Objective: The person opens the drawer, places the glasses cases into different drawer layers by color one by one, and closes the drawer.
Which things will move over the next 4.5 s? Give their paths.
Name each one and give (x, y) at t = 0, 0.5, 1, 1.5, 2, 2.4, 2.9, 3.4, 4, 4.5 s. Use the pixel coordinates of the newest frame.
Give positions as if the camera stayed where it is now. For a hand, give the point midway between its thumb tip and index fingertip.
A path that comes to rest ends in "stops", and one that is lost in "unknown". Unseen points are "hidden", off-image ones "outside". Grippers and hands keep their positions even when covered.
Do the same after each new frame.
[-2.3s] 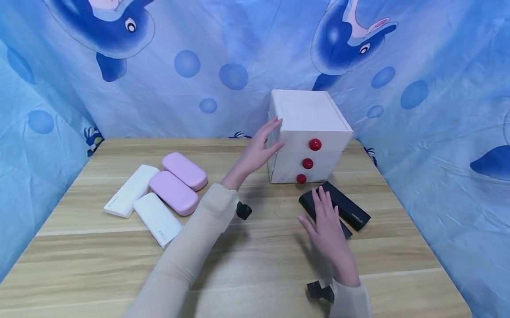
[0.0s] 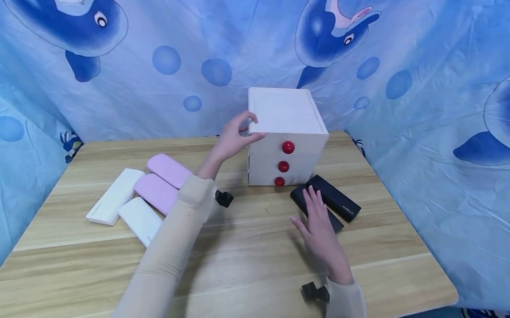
white three-drawer cabinet with red knobs: (285, 136) (271, 142) (255, 148) (240, 152) (238, 149) (237, 142) (236, 138) stops
white drawer with red knob: (288, 145) (272, 151) (255, 160) (242, 165) (240, 161) (239, 154) (239, 149) stops
left hand: (256, 128) (239, 136) (220, 144) (203, 150) (201, 145) (202, 138) (203, 133) (196, 130) (194, 133) (193, 134)

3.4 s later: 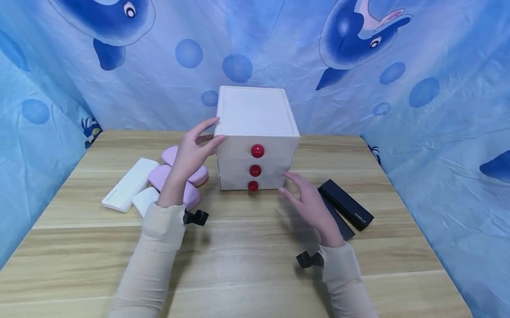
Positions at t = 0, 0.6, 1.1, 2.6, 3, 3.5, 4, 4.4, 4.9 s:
white drawer with red knob: (257, 148) (257, 148) (257, 148) (258, 148) (259, 152) (259, 156) (260, 161) (261, 165) (261, 166)
right hand: (276, 181) (261, 171) (257, 164) (254, 149) (256, 155) (258, 164) (259, 173) (260, 179) (260, 181)

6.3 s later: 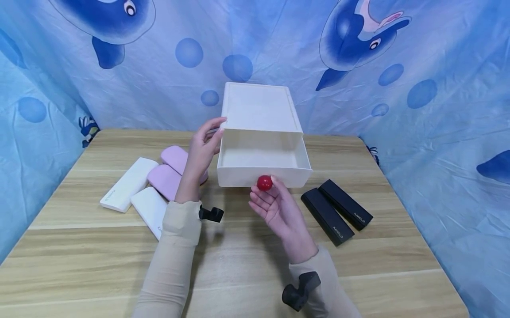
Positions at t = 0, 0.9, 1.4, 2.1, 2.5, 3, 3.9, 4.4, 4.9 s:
right hand: (263, 179) (262, 186) (262, 190) (265, 193) (271, 198) (287, 200) (316, 195) (320, 198) (322, 201)

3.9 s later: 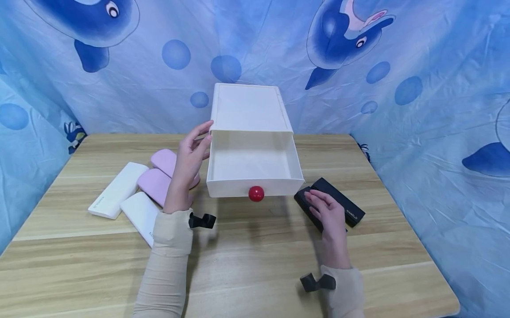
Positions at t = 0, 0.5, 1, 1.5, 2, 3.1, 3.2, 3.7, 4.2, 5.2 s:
black rectangular case: (320, 214) (320, 214) (320, 214) (320, 214) (319, 213) (319, 212) (319, 212) (319, 212) (319, 212) (329, 200)
right hand: (308, 194) (311, 197) (314, 200) (316, 204) (317, 209) (318, 214) (318, 214) (318, 216) (318, 216) (327, 204)

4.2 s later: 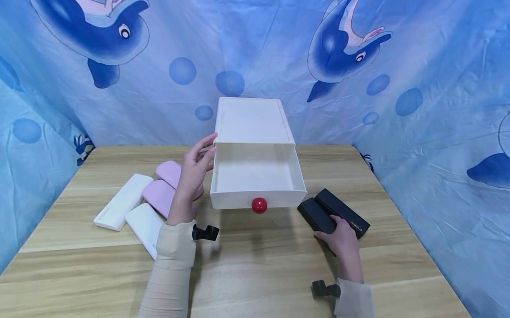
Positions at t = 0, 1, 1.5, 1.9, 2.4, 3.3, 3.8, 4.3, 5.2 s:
black rectangular case: (322, 222) (332, 209) (336, 191) (339, 178) (329, 171) (293, 169) (279, 166) (267, 165) (256, 164)
right hand: (322, 226) (331, 213) (337, 193) (340, 181) (328, 173) (293, 167) (279, 164) (267, 164) (254, 161)

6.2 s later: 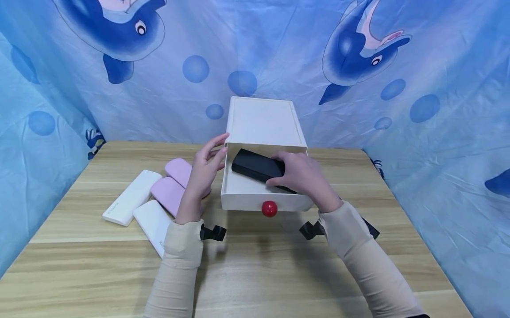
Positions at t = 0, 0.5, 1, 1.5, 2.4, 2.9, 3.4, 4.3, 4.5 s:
black rectangular case: (265, 170) (265, 170) (265, 164) (265, 162) stops
right hand: (264, 171) (270, 172) (271, 166) (272, 163) (276, 164) (277, 162) (285, 165) (316, 173) (323, 177)

